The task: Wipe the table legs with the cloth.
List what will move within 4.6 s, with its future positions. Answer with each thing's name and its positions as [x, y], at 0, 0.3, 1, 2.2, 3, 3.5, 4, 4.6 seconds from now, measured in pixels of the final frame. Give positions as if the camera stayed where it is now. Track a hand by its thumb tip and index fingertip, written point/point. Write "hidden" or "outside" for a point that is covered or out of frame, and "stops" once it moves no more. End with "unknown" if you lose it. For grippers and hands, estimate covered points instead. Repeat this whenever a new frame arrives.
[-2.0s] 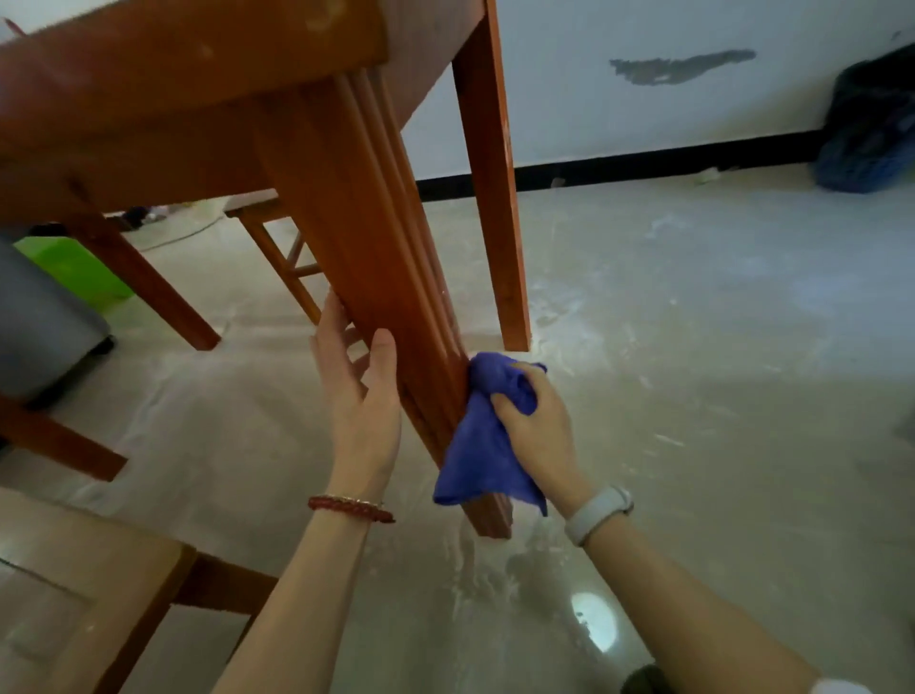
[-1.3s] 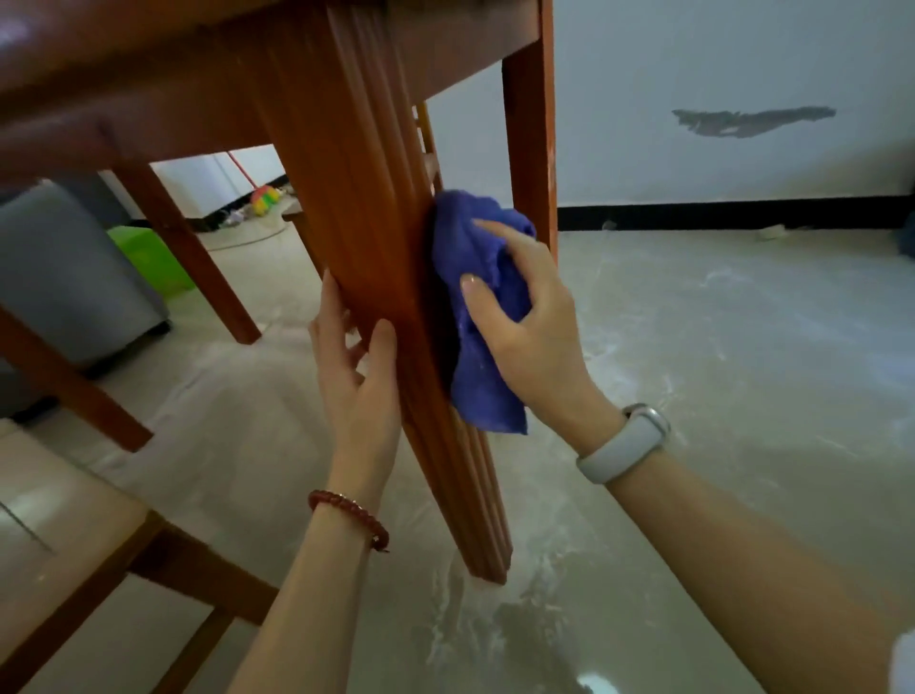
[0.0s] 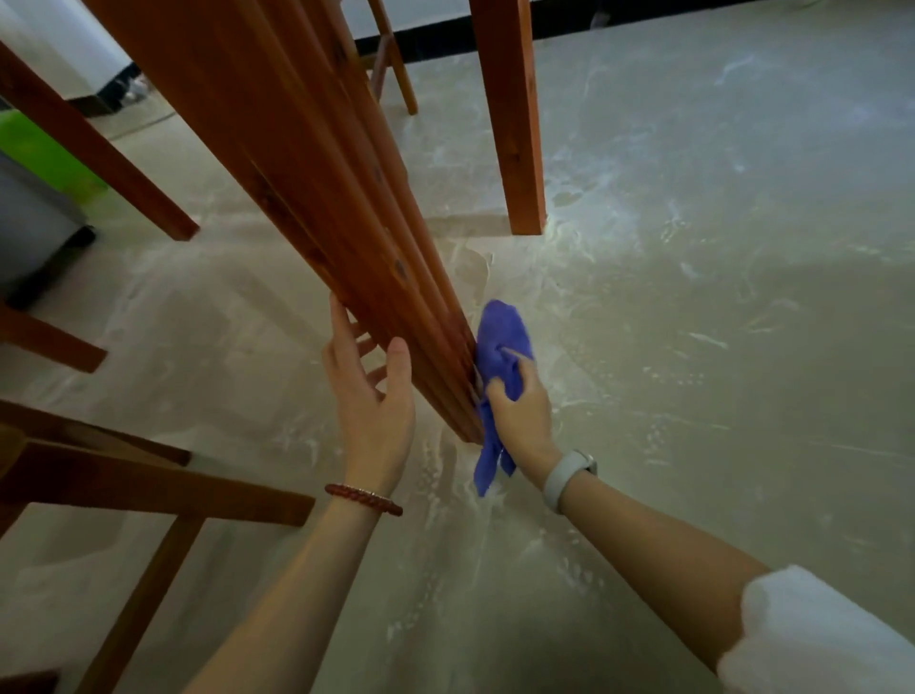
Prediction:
blue-purple cloth: [499, 379] [512, 522] hidden hidden outside outside [414, 229] [507, 332]
left hand: [401, 329]/[342, 284] [417, 375]/[360, 343] outside/[607, 181] unknown
right hand: [493, 379]/[499, 354] [507, 475]/[499, 474] unknown

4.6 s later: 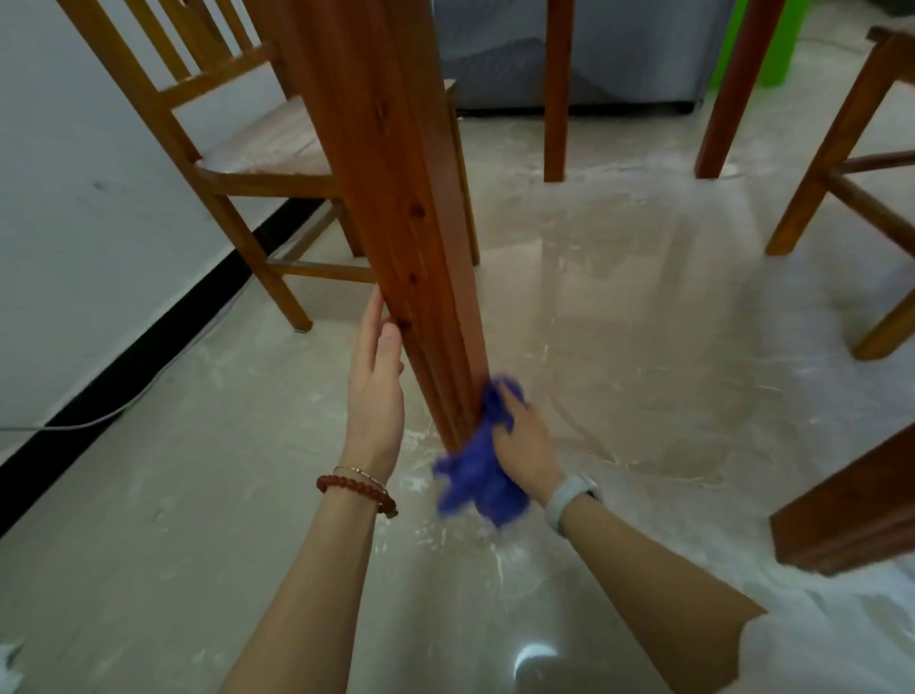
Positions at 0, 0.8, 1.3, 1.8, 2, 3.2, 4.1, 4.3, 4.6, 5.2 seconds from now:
blue-purple cloth: [483, 461] [601, 521] hidden outside outside outside outside outside outside outside
left hand: [387, 312]/[378, 275] [451, 403]/[428, 380] outside outside outside outside outside outside outside [886, 583]/[826, 570]
right hand: [499, 418]/[492, 376] [579, 467]/[558, 445] unknown

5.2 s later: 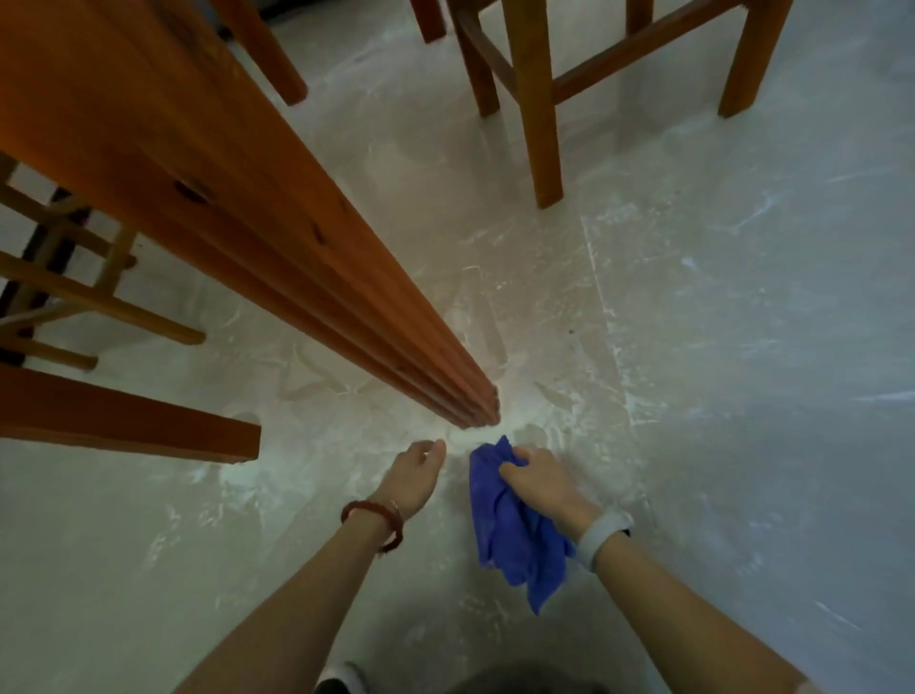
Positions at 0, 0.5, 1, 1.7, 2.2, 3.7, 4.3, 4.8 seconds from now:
blue-purple cloth: [513, 522] [437, 496] [260, 357] [180, 264] [173, 177] [428, 505] [456, 515] [429, 511]
left hand: [441, 439]/[432, 438] [437, 446]/[444, 433] [261, 329]/[233, 319] [198, 274]/[145, 208] [151, 168]/[127, 66] [432, 455]/[441, 458] [424, 423]/[412, 383] [354, 435]/[354, 409]
right hand: [504, 469]/[503, 482] [439, 443]/[423, 443] [401, 328]/[407, 294] [296, 351]/[325, 290] [287, 364]/[254, 281] [440, 469]/[471, 437] [457, 472]/[459, 467] [441, 470]/[477, 435]

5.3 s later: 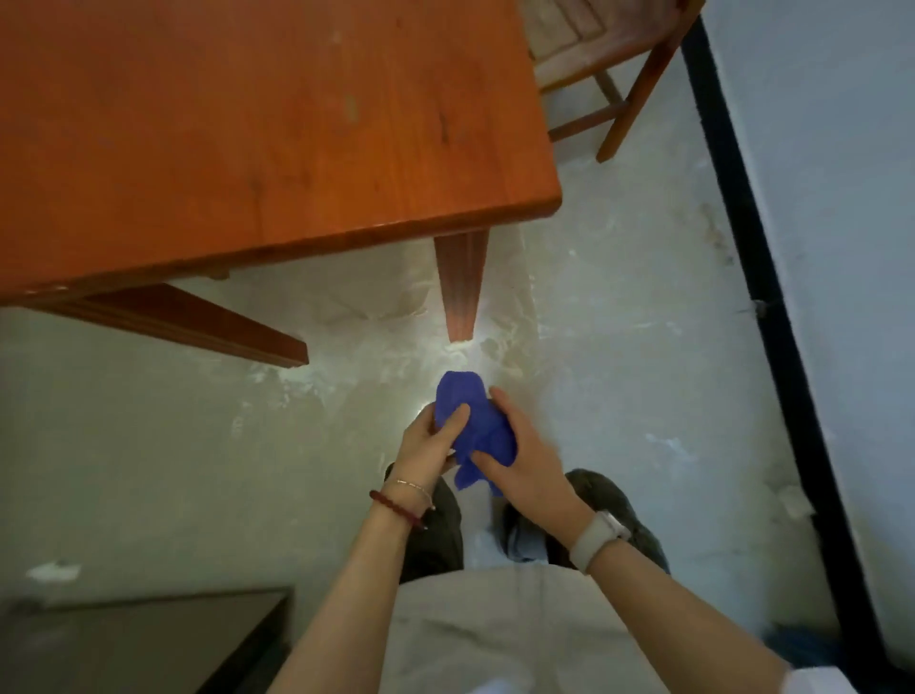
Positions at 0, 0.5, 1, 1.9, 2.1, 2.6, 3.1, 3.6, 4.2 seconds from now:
blue-purple cloth: [476, 426] [233, 490] outside outside [14, 471] outside outside outside outside
left hand: [466, 407]/[470, 403] [231, 498]/[208, 477] outside/[5, 526] outside outside outside outside outside outside
right hand: [472, 449]/[489, 386] [280, 458]/[281, 457] outside [84, 315]/[54, 317] [68, 296]/[35, 299] [108, 341]/[68, 343] [118, 327]/[81, 316] [105, 368]/[80, 372] outside

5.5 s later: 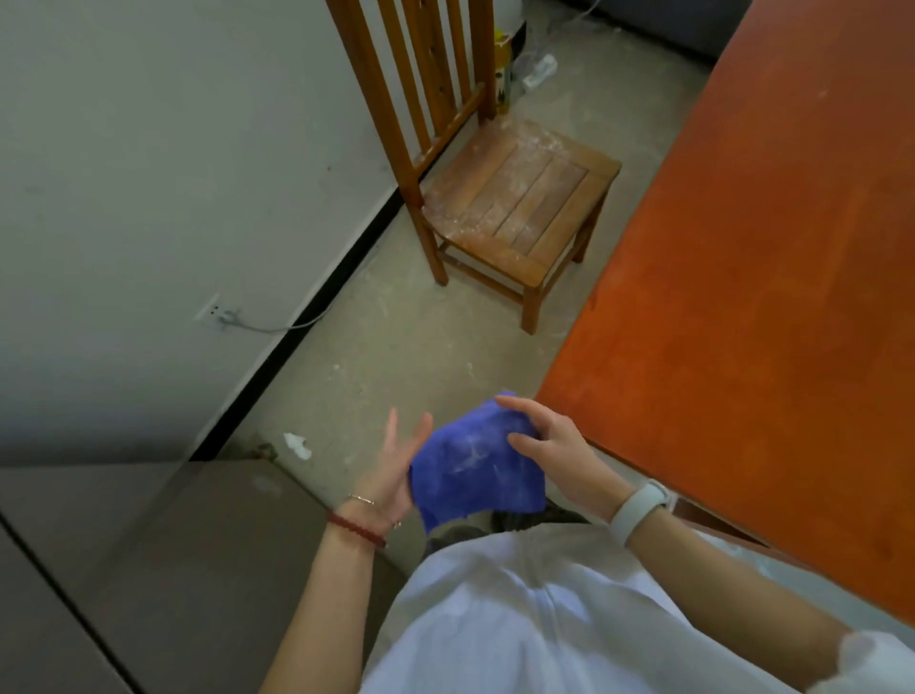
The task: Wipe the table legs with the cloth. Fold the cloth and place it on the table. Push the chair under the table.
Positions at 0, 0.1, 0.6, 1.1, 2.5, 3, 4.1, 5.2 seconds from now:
blue-purple cloth: [478, 462] [476, 446] [531, 411] [658, 406] hidden [654, 376] stops
wooden slat-back chair: [515, 197] [515, 197] [515, 197] [515, 197] [515, 197] [515, 197] [515, 197] [533, 169]
left hand: [441, 415]/[419, 409] [464, 446]/[432, 398] [516, 396]/[492, 386] [631, 396]/[632, 364] outside outside outside outside
right hand: [510, 436]/[494, 392] [506, 423]/[493, 385] [571, 384]/[571, 376] [680, 425]/[722, 395] [380, 47]/[392, 49] [448, 2]/[460, 18] outside outside

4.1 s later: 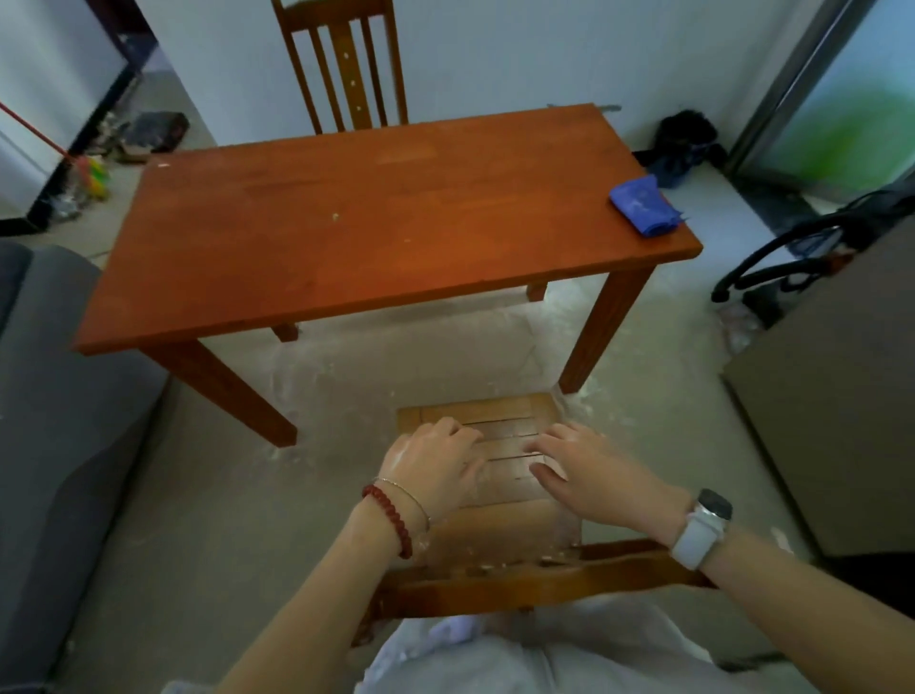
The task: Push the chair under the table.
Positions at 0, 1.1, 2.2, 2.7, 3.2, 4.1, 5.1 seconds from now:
wooden slat-back chair: [486, 486] [467, 454] [426, 374] [418, 352] [421, 347] [421, 347] hidden
left hand: [486, 444]/[487, 422] [455, 506]/[455, 481] [381, 323]/[367, 315] [377, 290]/[367, 276] [391, 362]/[369, 314] [704, 327]/[697, 313] [685, 99]/[673, 100]
right hand: [525, 457]/[510, 437] [491, 517]/[509, 483] [400, 316]/[412, 295] [398, 284]/[408, 266] [436, 333]/[430, 286] [762, 354]/[756, 348] [741, 87]/[731, 100]

